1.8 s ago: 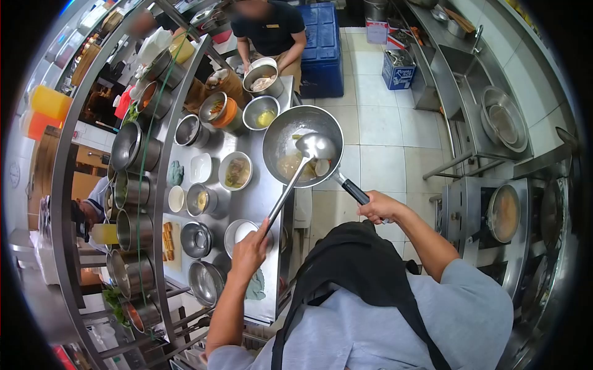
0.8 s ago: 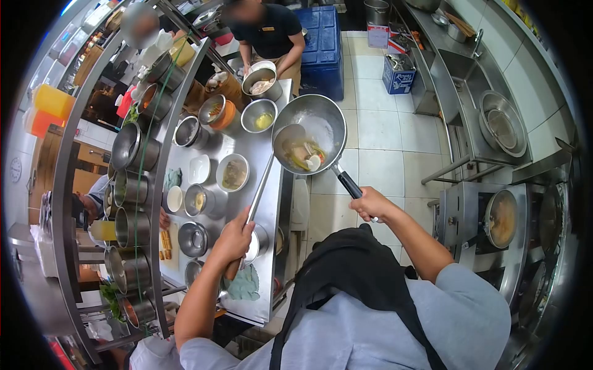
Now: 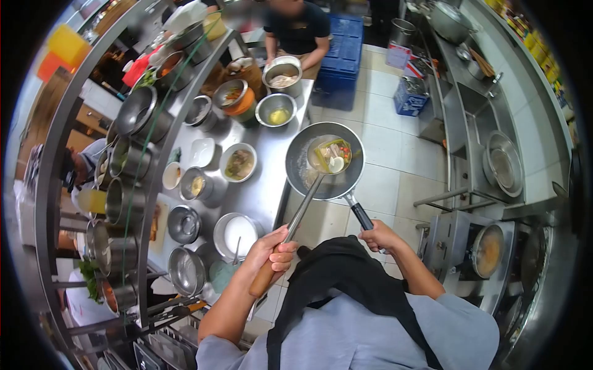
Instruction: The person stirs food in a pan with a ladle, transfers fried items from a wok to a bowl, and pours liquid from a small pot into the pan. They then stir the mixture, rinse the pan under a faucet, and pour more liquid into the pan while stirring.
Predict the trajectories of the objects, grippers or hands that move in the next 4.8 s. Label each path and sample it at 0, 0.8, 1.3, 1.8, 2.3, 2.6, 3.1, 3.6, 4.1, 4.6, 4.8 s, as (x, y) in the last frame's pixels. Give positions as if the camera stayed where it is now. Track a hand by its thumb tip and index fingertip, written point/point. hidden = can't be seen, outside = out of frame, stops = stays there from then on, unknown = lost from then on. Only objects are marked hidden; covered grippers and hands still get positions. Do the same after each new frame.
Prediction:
steel wok with black handle: (324, 161) (262, 132) (240, 133) (231, 138) (224, 141) (220, 143) (232, 131) (348, 104) (436, 92) (474, 84) (482, 89)
long steel ladle with wooden grip: (308, 199) (207, 204) (210, 176) (208, 190) (206, 190) (204, 201) (194, 201) (334, 143) (412, 98) (450, 57) (471, 65)
left hand: (284, 230)/(298, 226) (209, 236)/(209, 225) (206, 227)/(198, 208) (190, 237)/(187, 218) (201, 238)/(194, 217) (197, 246)/(192, 227) (190, 255)/(183, 235) (316, 202)/(311, 179) (397, 124)/(394, 110) (439, 62)/(440, 65) (461, 69)/(461, 68)
right hand: (360, 237)/(366, 233) (307, 206)/(312, 204) (290, 200)/(294, 198) (282, 203)/(286, 202) (282, 196)/(283, 194) (283, 197)/(283, 193) (294, 189)/(295, 187) (388, 180)/(393, 179) (446, 147)/(450, 147) (465, 111)/(469, 114) (467, 108)/(471, 113)

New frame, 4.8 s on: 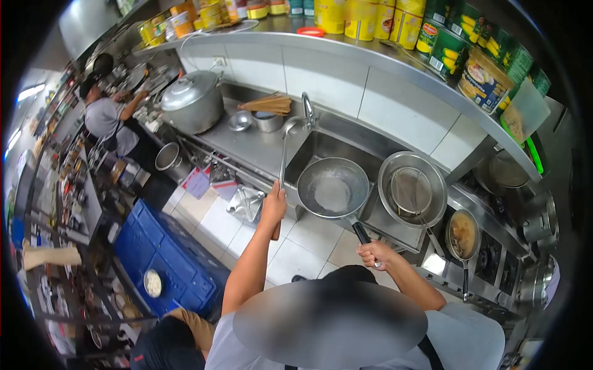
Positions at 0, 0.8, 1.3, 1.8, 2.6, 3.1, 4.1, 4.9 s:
steel wok with black handle: (334, 188) (316, 163) (315, 153) (318, 157) (333, 158) (335, 175) (335, 156) (361, 145)
long steel ladle with wooden grip: (283, 162) (294, 171) (305, 186) (315, 183) (304, 185) (298, 182) (301, 178) (299, 141)
left hand: (284, 191)/(278, 182) (285, 198)/(281, 188) (296, 207)/(297, 207) (308, 206)/(307, 202) (280, 214)/(290, 199) (298, 212)/(295, 197) (291, 213)/(290, 196) (280, 166)/(285, 152)
right hand: (357, 250)/(366, 248) (338, 223)/(343, 221) (338, 212)/(342, 209) (340, 217)/(344, 214) (354, 215)/(357, 211) (347, 212)/(349, 211) (359, 212)/(362, 209) (376, 213)/(381, 205)

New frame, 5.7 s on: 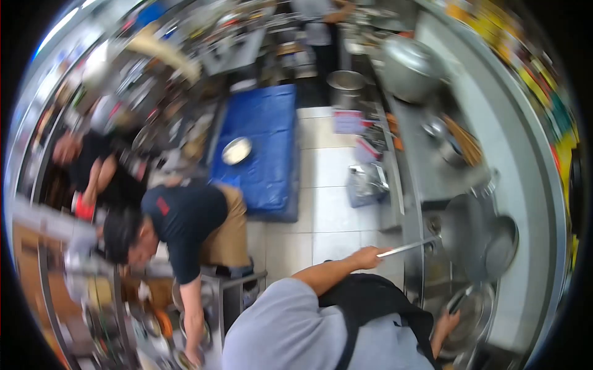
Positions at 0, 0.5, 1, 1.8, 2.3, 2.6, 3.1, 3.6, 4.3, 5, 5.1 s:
steel wok with black handle: (477, 239) (385, 200) (255, 179) (308, 260) (330, 302) (307, 314) (285, 325) (281, 327) outside outside outside
long steel ladle with wooden grip: (412, 246) (321, 217) (258, 242) (300, 316) (306, 343) (279, 353) (256, 356) (253, 354) (282, 364) outside outside
left hand: (381, 260)/(391, 248) (301, 266)/(307, 253) (246, 299)/(249, 281) (292, 369)/(292, 352) outside outside outside outside outside/(263, 369) outside outside
right hand: (447, 310)/(457, 306) (390, 282)/(394, 279) (304, 265)/(313, 262) (351, 331)/(356, 328) (355, 363)/(360, 362) outside outside outside outside outside outside

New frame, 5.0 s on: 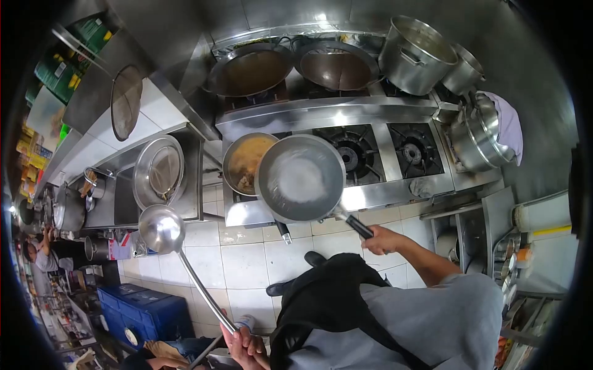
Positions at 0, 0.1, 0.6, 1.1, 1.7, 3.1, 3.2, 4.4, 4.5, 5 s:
steel wok with black handle: (301, 179) (327, 160) (352, 150) (347, 154) stops
long steel ladle with wooden grip: (193, 274) (204, 272) (313, 210) (340, 213) (366, 228) stops
left hand: (234, 333)/(223, 317) (245, 330)/(233, 314) (318, 269)/(305, 250) (352, 205)/(352, 202) (317, 359)/(307, 354) outside outside outside outside outside
right hand: (363, 247)/(367, 243) (365, 232)/(369, 226) (369, 215)/(371, 213) (384, 219)/(386, 229) (336, 252)/(341, 254) outside stops

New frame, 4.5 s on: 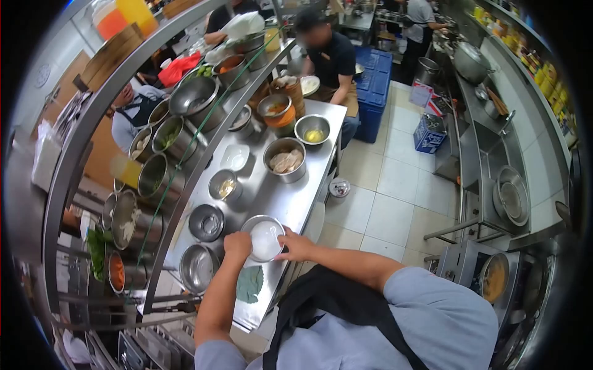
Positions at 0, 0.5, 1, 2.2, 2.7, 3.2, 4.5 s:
metal spoon: (252, 238) (255, 247) (255, 241) hidden (269, 247) (254, 244) (274, 243)
left hand: (245, 241)/(244, 242) (251, 251)/(252, 247) (248, 251)/(249, 249) (245, 252)/(242, 248) (266, 252)/(267, 247) (245, 248)/(243, 248) (267, 250)/(266, 248)

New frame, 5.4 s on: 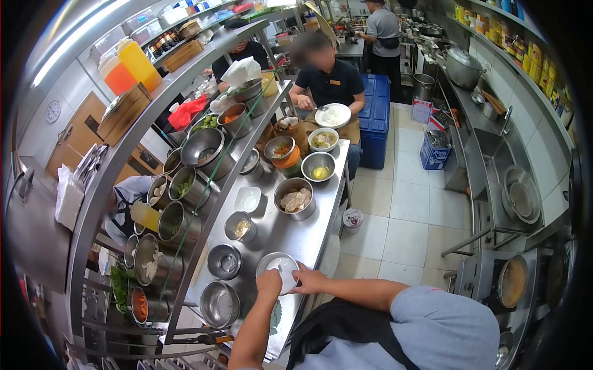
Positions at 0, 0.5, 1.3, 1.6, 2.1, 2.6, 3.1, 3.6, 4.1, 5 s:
long steel ladle with wooden grip: (494, 357) (494, 357) (494, 357) (494, 357) (494, 357) (504, 346) (514, 270) (514, 286) (516, 270) (514, 286)
small steel pot of white liquid: (277, 273) (277, 273) (295, 282) (363, 304) (490, 362) hidden (521, 351) (538, 314) (541, 296) (539, 286)
metal spoon: (279, 269) (294, 285) (313, 297) (377, 325) outside hidden outside (527, 335) (534, 311) (534, 299)
left hand: (276, 275)/(275, 276) (300, 290)/(291, 283) (294, 320)/(296, 317) (331, 335)/(331, 334) (474, 351)/(477, 342) (487, 351)/(482, 352) (496, 280)/(500, 269) (493, 287)/(504, 281) (495, 277)/(503, 268) (507, 289)/(505, 290)
right hand: (292, 293)/(299, 281) (294, 290)/(290, 280) (302, 303)/(312, 297) (360, 330)/(376, 324) outside unknown

